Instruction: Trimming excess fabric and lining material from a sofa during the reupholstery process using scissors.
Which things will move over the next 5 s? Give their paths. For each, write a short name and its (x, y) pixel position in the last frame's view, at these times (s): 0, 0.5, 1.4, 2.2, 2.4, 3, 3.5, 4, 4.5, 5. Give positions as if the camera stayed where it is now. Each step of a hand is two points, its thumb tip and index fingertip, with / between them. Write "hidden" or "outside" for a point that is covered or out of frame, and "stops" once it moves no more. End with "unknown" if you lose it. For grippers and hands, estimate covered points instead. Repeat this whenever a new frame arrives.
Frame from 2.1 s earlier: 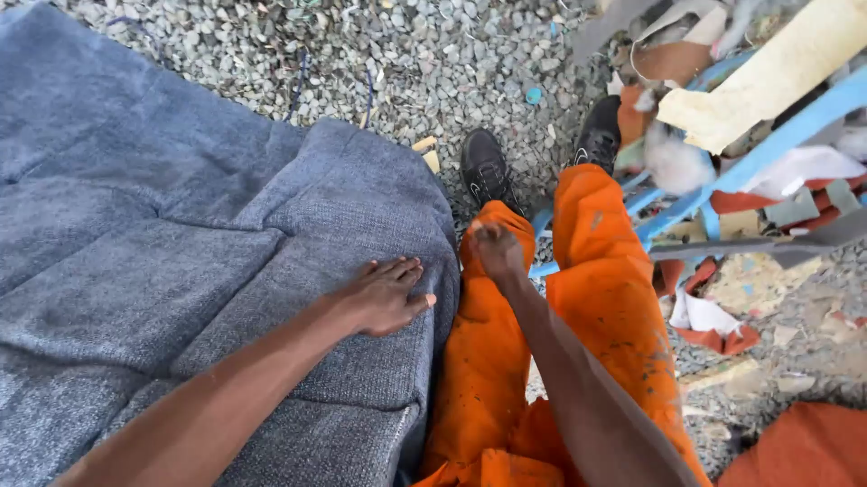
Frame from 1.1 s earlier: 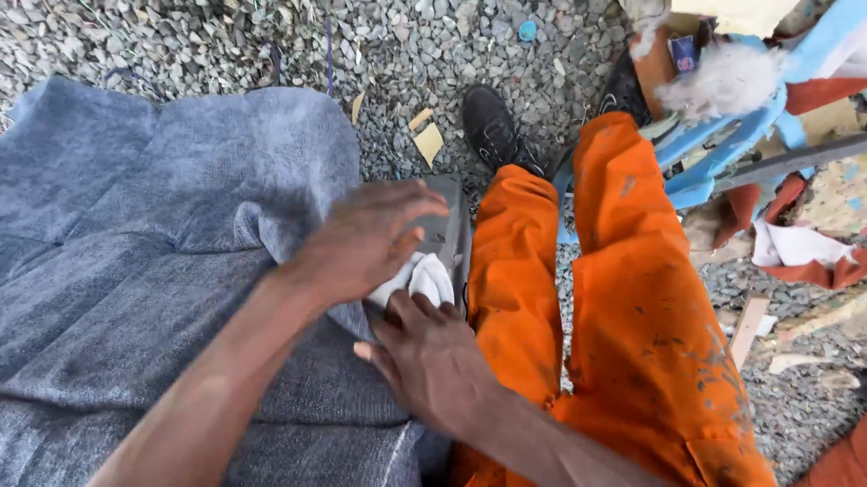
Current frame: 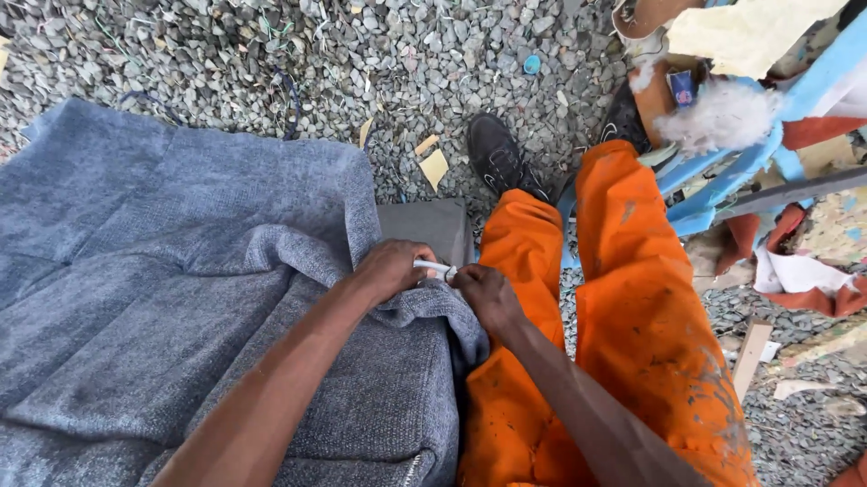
blue-grey upholstery fabric cover: (217, 304) (235, 301) (222, 312) (219, 317) (215, 303) (194, 330) (213, 317) (184, 315) (192, 311) (251, 344)
left hand: (429, 278)/(430, 274) (436, 277)/(438, 257) (434, 312)/(422, 301) (459, 302)/(420, 321) (437, 308)/(423, 302) (361, 333)/(366, 292) (362, 307)/(363, 304) (281, 342)/(292, 311) (323, 300)/(328, 303) (319, 277)/(309, 301)
right hand: (453, 278)/(451, 285) (457, 279)/(456, 286) (484, 290)/(457, 300) (473, 274)/(467, 276) (483, 275)/(475, 267) (355, 332)/(372, 297) (367, 302)/(368, 281) (320, 362)/(320, 322) (313, 302)/(314, 285) (376, 281)/(375, 285)

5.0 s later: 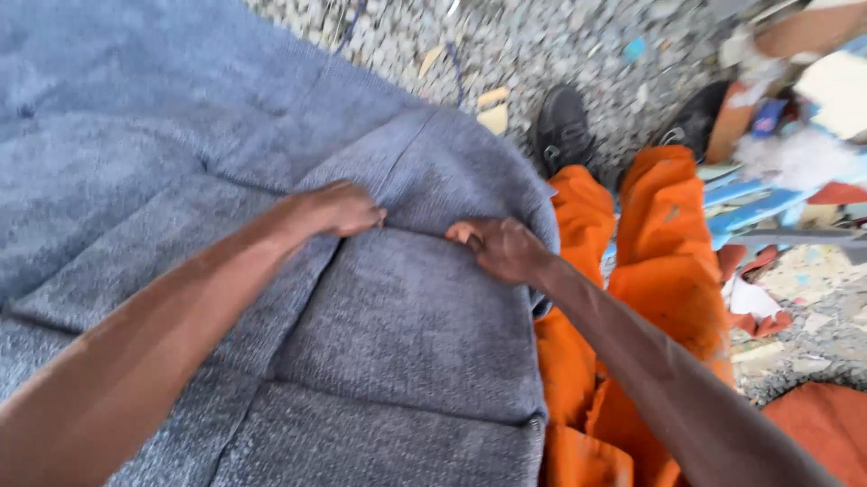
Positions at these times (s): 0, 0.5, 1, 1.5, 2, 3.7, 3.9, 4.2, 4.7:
blue-grey upholstery fabric cover: (298, 271) (309, 248) (237, 351) (287, 421) outside (181, 348) (248, 234) (123, 322) outside
left hand: (377, 211)/(358, 233) (351, 213)/(352, 222) outside outside outside outside unknown
right hand: (458, 232)/(447, 235) (514, 247)/(495, 240) (362, 412)/(315, 393) (618, 443)/(585, 388) (581, 411)/(529, 365) (417, 162)/(429, 157) (467, 172)/(470, 166) (299, 337)/(334, 319) outside

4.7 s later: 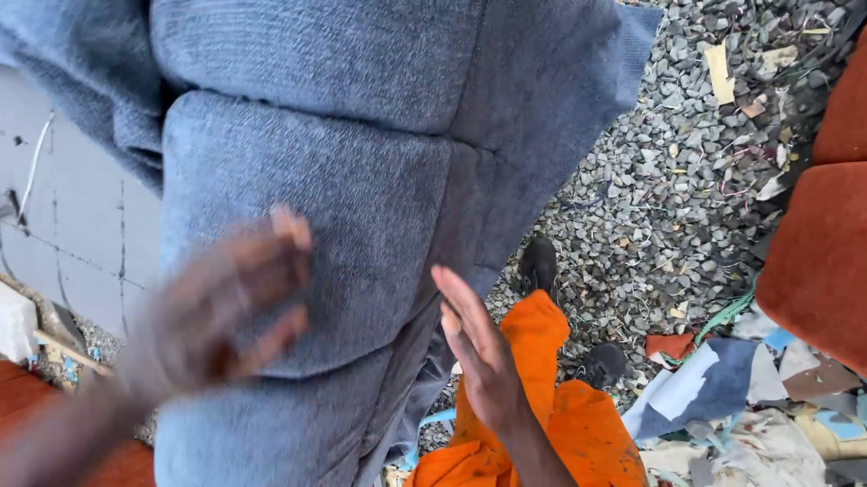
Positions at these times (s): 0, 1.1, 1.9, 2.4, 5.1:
blue-grey upholstery fabric cover: (366, 189) (397, 148) (442, 166) (425, 148) (383, 216)
left hand: (305, 315)/(308, 268) (227, 195)/(241, 159) (427, 261)/(433, 245) (451, 226)/(442, 222) (378, 153)/(394, 114)
right hand: (449, 320)/(443, 272) (421, 328)/(414, 304) (457, 278)/(469, 260) (440, 263)/(447, 242) (420, 318)/(417, 315)

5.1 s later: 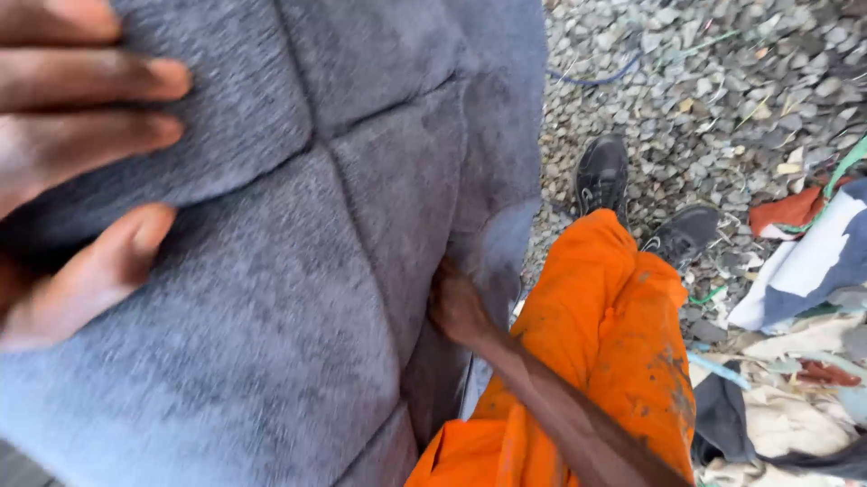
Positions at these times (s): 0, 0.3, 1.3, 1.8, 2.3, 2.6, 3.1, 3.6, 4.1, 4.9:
blue-grey upholstery fabric cover: (312, 230) (296, 228) (307, 271) (298, 256) (288, 156) (263, 68) outside outside outside (298, 5)
left hand: (154, 230)/(166, 139) (176, 208)/(178, 115) unknown
right hand: (433, 295)/(429, 293) (402, 363)/(398, 356) (431, 483)/(421, 477) (465, 324)/(459, 306) (451, 327)/(453, 288) (341, 275)/(353, 193) (397, 129)/(416, 112) (389, 144)/(411, 117) (418, 143)/(427, 120) (412, 203)/(403, 173)

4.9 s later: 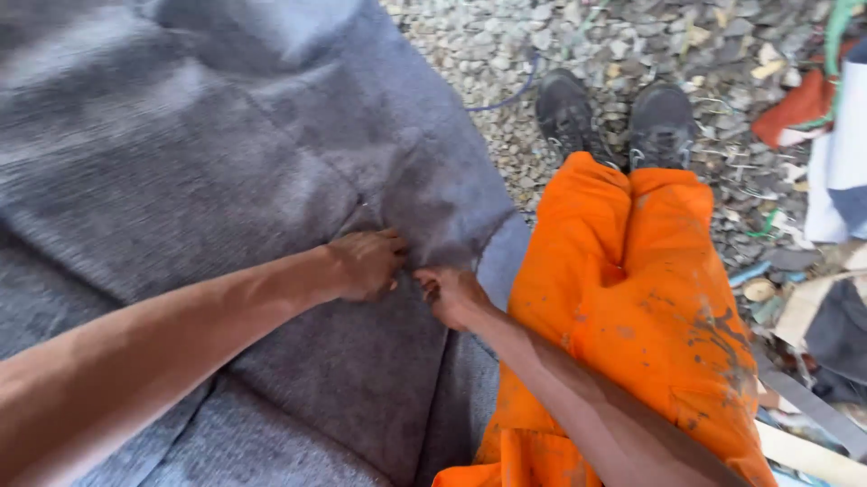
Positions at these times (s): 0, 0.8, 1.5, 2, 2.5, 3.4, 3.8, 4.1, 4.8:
blue-grey upholstery fabric cover: (271, 210) (307, 311) (290, 286) (256, 253) (160, 293) (99, 390) (189, 401) (67, 413) (254, 212)
left hand: (401, 287)/(396, 274) (298, 217)/(318, 208) (265, 231)/(271, 186) unknown
right hand: (432, 296)/(413, 273) (445, 310)/(426, 297) (365, 231)/(357, 208) (392, 247)/(378, 238) (371, 268)/(355, 262) outside/(258, 415) outside/(432, 484) (457, 444)/(437, 435) (378, 326)/(386, 277)

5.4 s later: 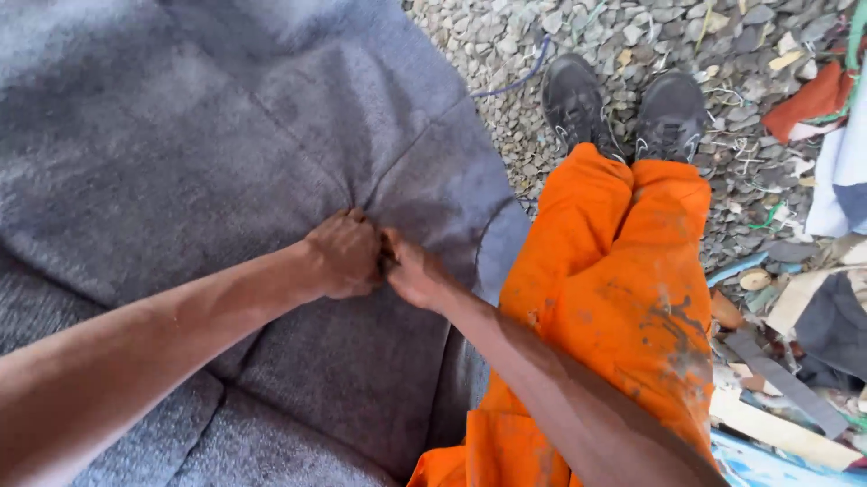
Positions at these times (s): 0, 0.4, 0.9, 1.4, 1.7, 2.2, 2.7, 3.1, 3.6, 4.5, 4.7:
blue-grey upholstery fabric cover: (264, 210) (269, 211) (278, 287) (274, 306) (281, 308) (273, 279) (225, 252) (227, 227) (220, 216) (238, 221) (229, 224)
left hand: (383, 274)/(370, 243) (407, 254)/(394, 219) (322, 227)/(336, 205) (345, 235)/(344, 218) (348, 238)/(334, 214) (299, 204)/(288, 204) (291, 189)/(305, 149) (279, 132)/(270, 109) (281, 86)/(280, 112) (285, 93)/(262, 113) (297, 103)/(260, 110)
right hand: (380, 258)/(389, 216) (400, 256)/(390, 229) (404, 272)/(392, 238) (351, 233)/(352, 196) (353, 226)/(337, 202) (363, 217)/(357, 218) (271, 216)/(295, 172) (265, 215)/(282, 166) (262, 218)/(291, 166) (251, 173)/(260, 133) (231, 166)/(245, 126)

